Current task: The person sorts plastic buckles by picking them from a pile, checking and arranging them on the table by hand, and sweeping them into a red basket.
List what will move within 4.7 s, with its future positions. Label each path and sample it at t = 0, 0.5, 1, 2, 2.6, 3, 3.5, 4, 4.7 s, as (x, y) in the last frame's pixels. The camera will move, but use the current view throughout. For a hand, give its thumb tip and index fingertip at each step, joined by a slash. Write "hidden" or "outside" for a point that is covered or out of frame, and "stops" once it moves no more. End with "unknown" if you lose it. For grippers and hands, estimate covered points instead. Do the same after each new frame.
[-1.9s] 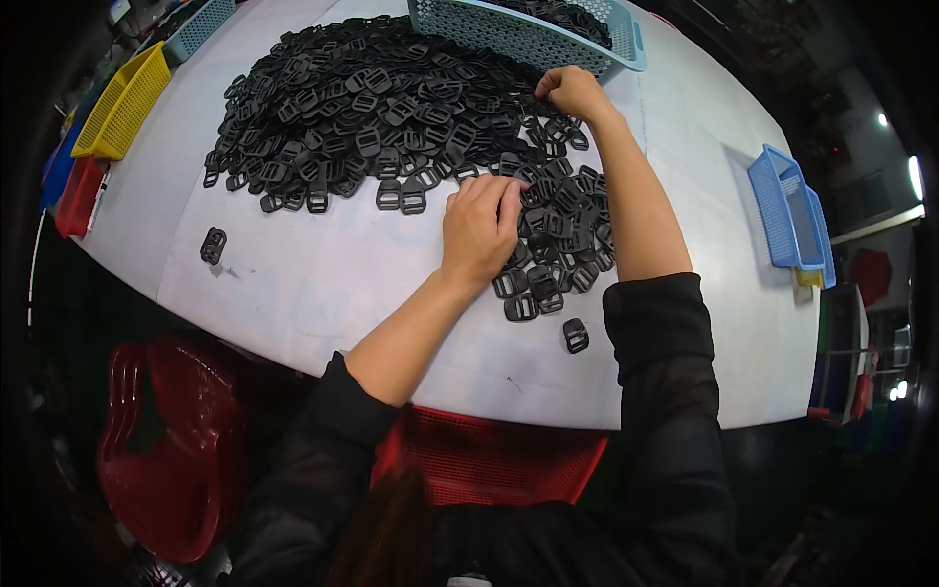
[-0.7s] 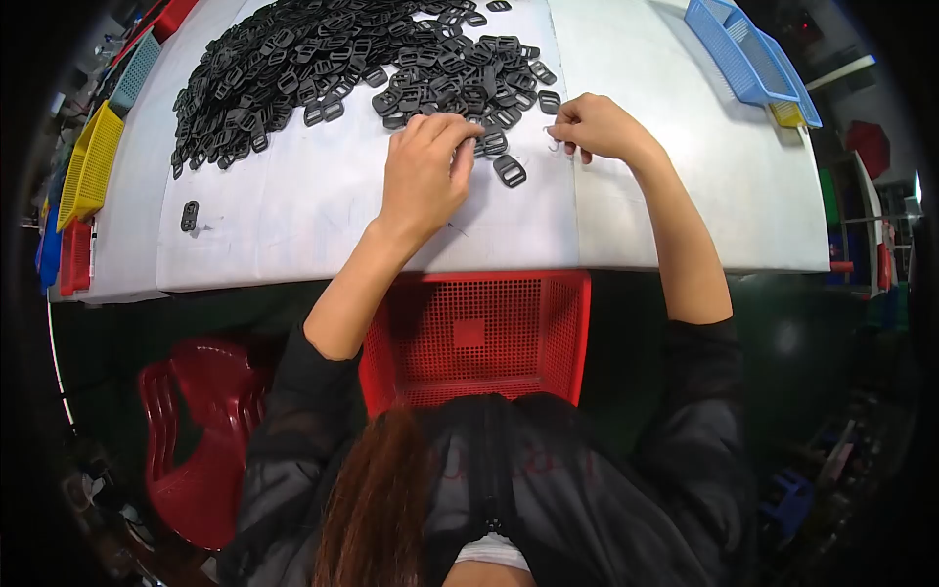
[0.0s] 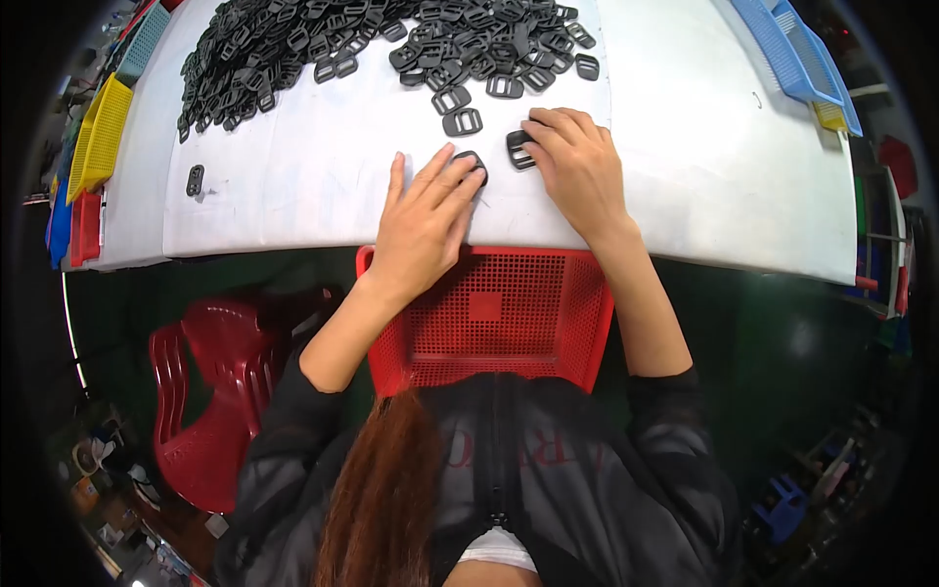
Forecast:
black plastic buckle: (522, 150) (529, 153) (537, 167) hidden hidden hidden hidden hidden hidden
black plastic buckle: (462, 122) (463, 123) (467, 147) hidden hidden hidden hidden hidden hidden
black plastic buckle: (537, 128) (556, 152) (557, 149) hidden hidden hidden hidden hidden hidden
black plastic buckle: hidden hidden hidden (485, 194) (485, 194) (485, 194) (485, 194) (476, 221) hidden
black plastic buckle: hidden hidden hidden (484, 131) (487, 136) (452, 161) (448, 159) hidden hidden
black plastic buckle: hidden hidden hidden (525, 152) (538, 172) (537, 189) (537, 189) (510, 217) hidden
black plastic buckle: hidden hidden hidden hidden (522, 111) (519, 113) (507, 132) hidden hidden
black plastic buckle: hidden hidden hidden (484, 88) (484, 88) (484, 88) (476, 112) (481, 183) hidden
left hand: (459, 203)/(479, 171) (443, 143)/(454, 114) (451, 163)/(458, 143) (451, 195)/(469, 155) (474, 154)/(486, 129) (446, 143)/(449, 134) (423, 115)/(458, 96) (454, 199)/(473, 175) (497, 171)/(502, 165)
right hand: (529, 148)/(530, 127) (547, 165)/(548, 138) (573, 149)/(576, 121) (509, 116)/(497, 83) (538, 184)/(539, 165) (541, 124)/(531, 111) (535, 101)/(532, 88) (537, 218)/(510, 195) (588, 138)/(589, 123)

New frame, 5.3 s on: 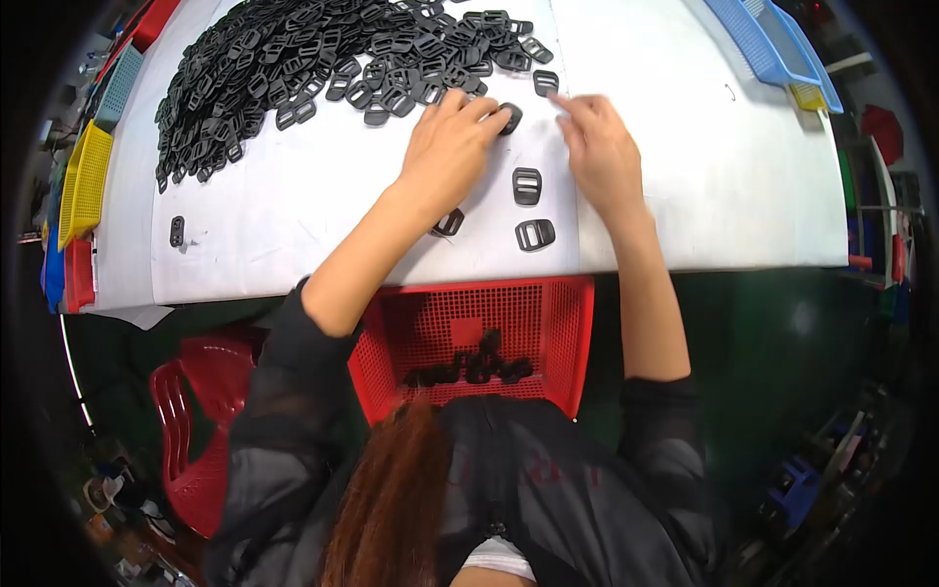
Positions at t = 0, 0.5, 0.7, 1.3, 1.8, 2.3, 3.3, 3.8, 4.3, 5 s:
black plastic buckle: (506, 119) (418, 169) (418, 169) (418, 169) (418, 169) (418, 169) hidden hidden hidden hidden
black plastic buckle: hidden (472, 93) (467, 104) (459, 169) (459, 169) (459, 169) (459, 169) hidden hidden hidden
left hand: (471, 138)/(504, 112) (440, 103)/(461, 78) (424, 157)/(431, 134) (373, 126)/(369, 109) (364, 162)/(369, 160) (358, 107)/(357, 95) (416, 163)/(421, 122) (414, 278)/(434, 262) (425, 183)/(434, 160) (428, 221)/(432, 195)
right hand: (566, 123)/(552, 106) (500, 101)/(475, 74) (478, 124)/(475, 94) (452, 113)/(428, 103) (462, 126)/(415, 104) (432, 90)/(400, 77) (461, 174)/(470, 128) (499, 233)/(495, 209) (469, 59)/(456, 55) (516, 231)/(515, 208)

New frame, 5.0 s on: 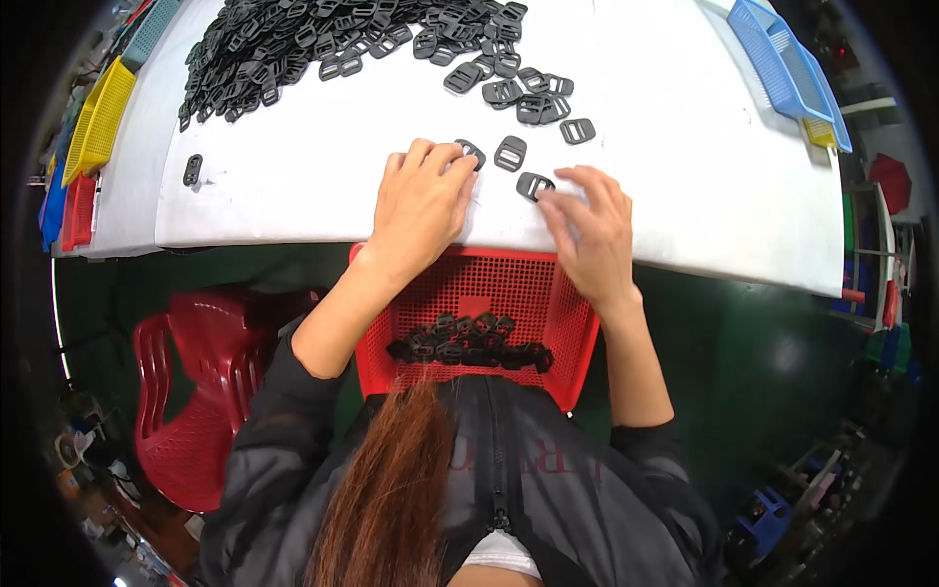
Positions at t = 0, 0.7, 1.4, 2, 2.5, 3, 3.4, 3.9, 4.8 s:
black plastic buckle: hidden hidden hidden (431, 91) (417, 98) (402, 105) stops
left hand: (464, 182)/(473, 158) (479, 139)/(487, 111) (470, 116)/(471, 99) (414, 104)/(421, 84) (466, 79)/(468, 63) (395, 70)/(400, 58) (367, 100)/(377, 84) (483, 140)/(516, 120) (397, 117)/(400, 95)
right hand: (548, 204)/(550, 181) (580, 173)/(578, 155) (509, 105)/(507, 88) (502, 83)/(495, 69) (515, 63)/(516, 60) (533, 92)/(533, 75) (553, 94)/(552, 77) (584, 86)/(579, 74) (537, 152)/(537, 124)

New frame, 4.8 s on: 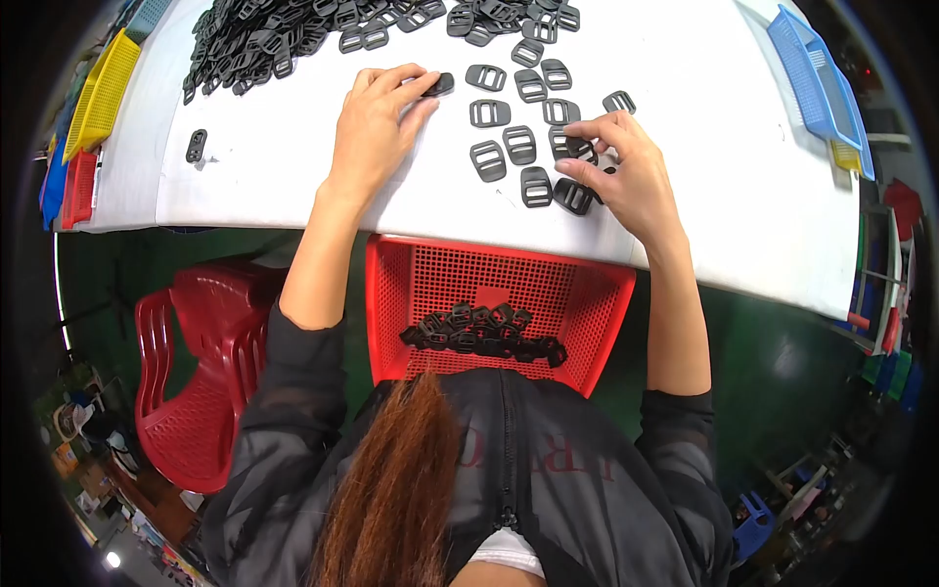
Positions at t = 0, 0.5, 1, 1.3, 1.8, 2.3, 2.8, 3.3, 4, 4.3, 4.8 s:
black plastic buckle: hidden hidden hidden hidden hidden hidden (522, 119) (519, 138) (519, 138) (519, 138) hidden
black plastic buckle: hidden hidden hidden hidden (541, 67) (541, 67) (541, 67) (483, 97) (483, 99) (483, 99) hidden
left hand: (427, 98)/(431, 75) (524, 92)/(531, 54) (477, 205)/(492, 186) (510, 24)/outside (483, 190)/(516, 149) (451, 145)/(457, 108) (480, 128)/(490, 107) (461, 84)/(479, 59) (446, 106)/(462, 87) (465, 80)/(481, 53) (525, 174)/(550, 150)
right hand: (579, 151)/(581, 122) (530, 106)/(555, 60) (547, 255)/(546, 218) outside (578, 116)/(576, 90) (504, 206)/(506, 179) (531, 103)/(527, 88) (581, 90)/(538, 67) (551, 140)/(558, 127) (563, 89)/(555, 81) (652, 169)/(628, 132)

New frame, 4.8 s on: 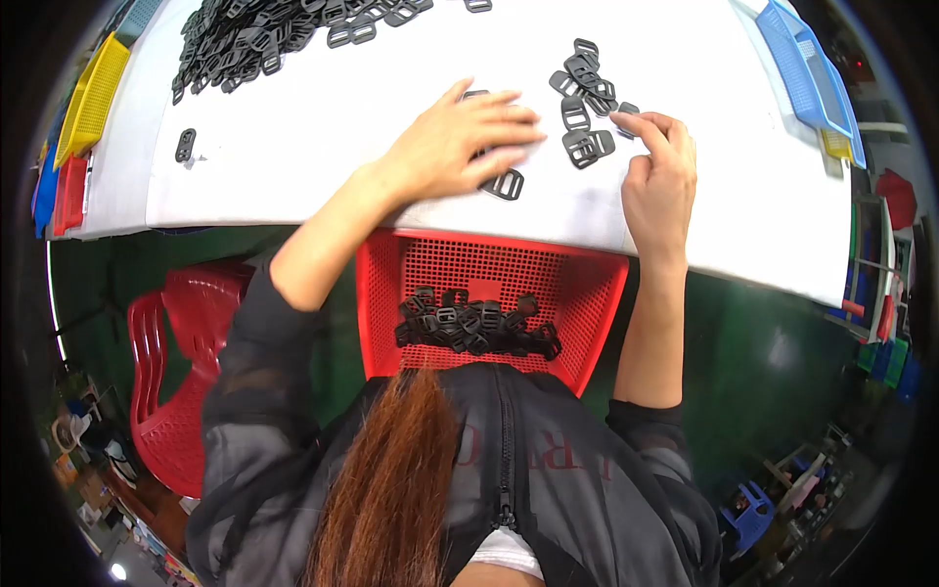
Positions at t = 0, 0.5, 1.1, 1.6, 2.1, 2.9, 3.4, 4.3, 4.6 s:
black plastic buckle: hidden hidden (538, 154) (525, 180) stops
left hand: (515, 162)/(538, 138) (540, 144)/(561, 126) (533, 143)/(545, 134) (553, 101)/(565, 87) (564, 88)/(594, 65) (549, 71)/(567, 59) (469, 115)/(490, 99) (498, 111)/(516, 86) (537, 89)/(539, 78)
right hand: (641, 155)/(617, 118) (563, 169)/(579, 142) (590, 163)/(593, 146) (598, 127)/(603, 118) (590, 105)/(596, 98) (563, 91)/(558, 89) (569, 66)/(586, 55) (567, 130)/(578, 115) (646, 139)/(650, 117)

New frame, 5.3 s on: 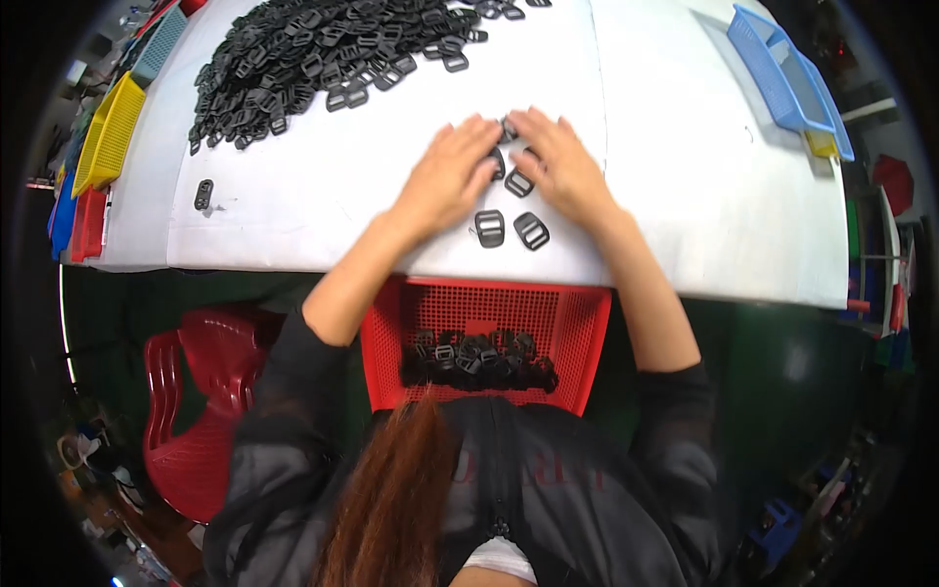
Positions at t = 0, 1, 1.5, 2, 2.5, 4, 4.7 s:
left hand: (489, 167)/(494, 128) (353, 81)/(346, 69) (420, 141)/(423, 114) (442, 172)/(445, 150) (399, 135)/(408, 112) (518, 304)/(537, 286) (504, 177)/(511, 155)
right hand: (511, 158)/(514, 118) (453, 170)/(457, 111) (545, 160)/(553, 120) (496, 220)/(501, 199) (480, 216)/(483, 187) (573, 194)/(574, 169) (556, 191)/(560, 173)

